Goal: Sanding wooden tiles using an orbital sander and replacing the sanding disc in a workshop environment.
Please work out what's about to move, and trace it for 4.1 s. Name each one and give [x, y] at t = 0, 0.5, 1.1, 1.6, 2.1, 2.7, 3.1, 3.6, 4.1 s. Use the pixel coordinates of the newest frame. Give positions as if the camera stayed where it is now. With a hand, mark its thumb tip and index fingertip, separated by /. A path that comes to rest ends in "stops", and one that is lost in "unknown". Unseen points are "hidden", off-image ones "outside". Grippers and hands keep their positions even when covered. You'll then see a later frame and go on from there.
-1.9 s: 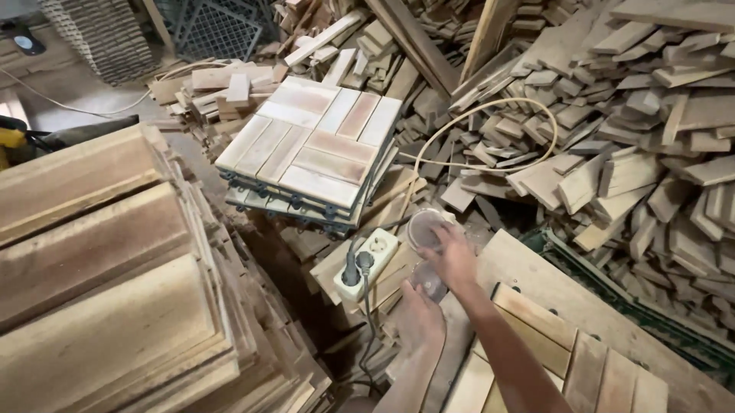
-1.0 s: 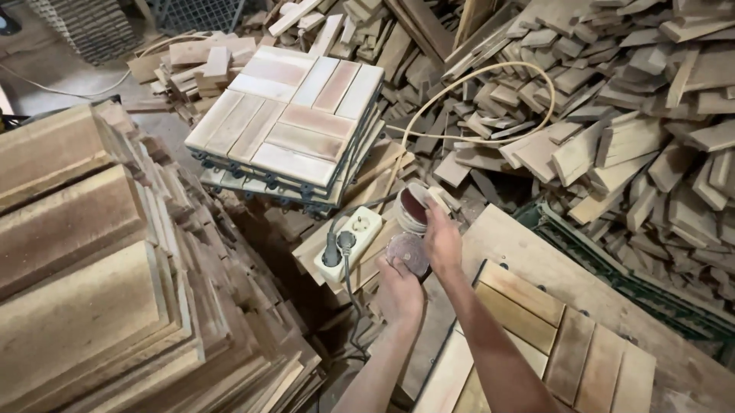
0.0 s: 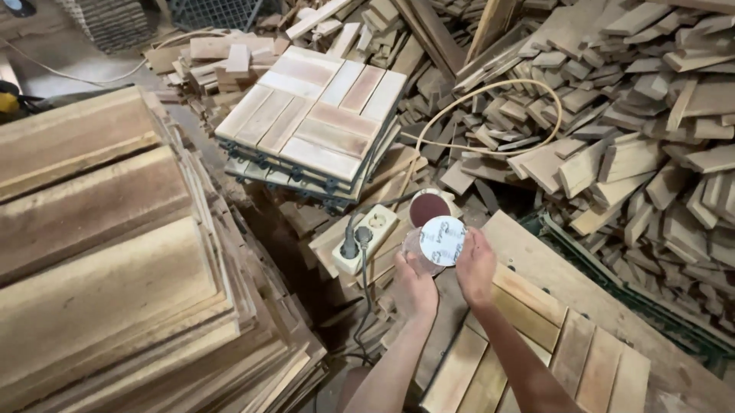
worn dusty sanding disc: [418, 251] [411, 250] [422, 253] [425, 250] [429, 254] [406, 264] [397, 261] [400, 265] [400, 266]
red sanding disc with white back: [442, 241] [433, 252] [452, 243] [471, 234] [464, 237] [412, 239] stops
left hand: [409, 258]/[407, 259] [406, 256]/[406, 257] [413, 257]/[408, 259] [414, 256]/[412, 263] [412, 255]/[416, 266] [397, 258]/[395, 251] [390, 255]/[378, 246] [391, 257]/[382, 251] [393, 255]/[401, 258]
right hand: [469, 235]/[464, 231] [448, 242]/[453, 242] [469, 242]/[471, 239] [489, 240]/[487, 241] [487, 241]/[483, 242] [435, 240]/[432, 222] [429, 237]/[427, 212] [428, 236]/[426, 214] [450, 218]/[444, 205]

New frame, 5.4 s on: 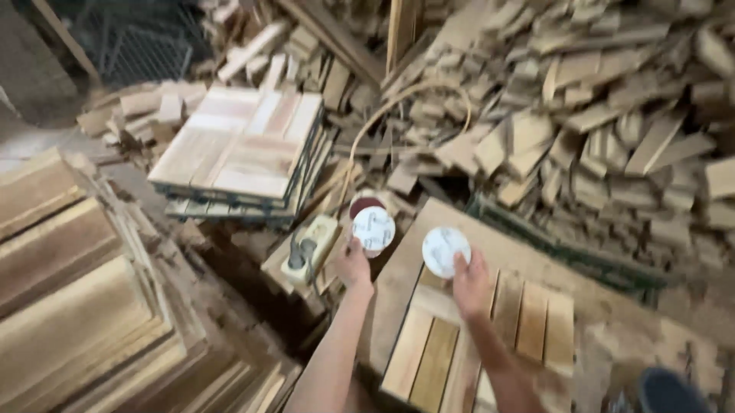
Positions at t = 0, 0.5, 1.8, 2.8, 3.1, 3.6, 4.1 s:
worn dusty sanding disc: [364, 243] [366, 221] stops
red sanding disc with white back: [446, 251] [447, 250] outside [666, 406] [669, 407] [671, 412] outside
left hand: [357, 236]/[361, 241] [360, 236]/[342, 229] [660, 406]/[645, 387] [649, 399]/[640, 381] [646, 395]/[635, 376] [639, 387]/[619, 365] outside/[640, 387]
right hand: [456, 251]/[455, 253] [460, 251]/[455, 252] outside/[710, 412] [677, 401]/[674, 387] [675, 406]/[674, 392] outside/[687, 401] outside

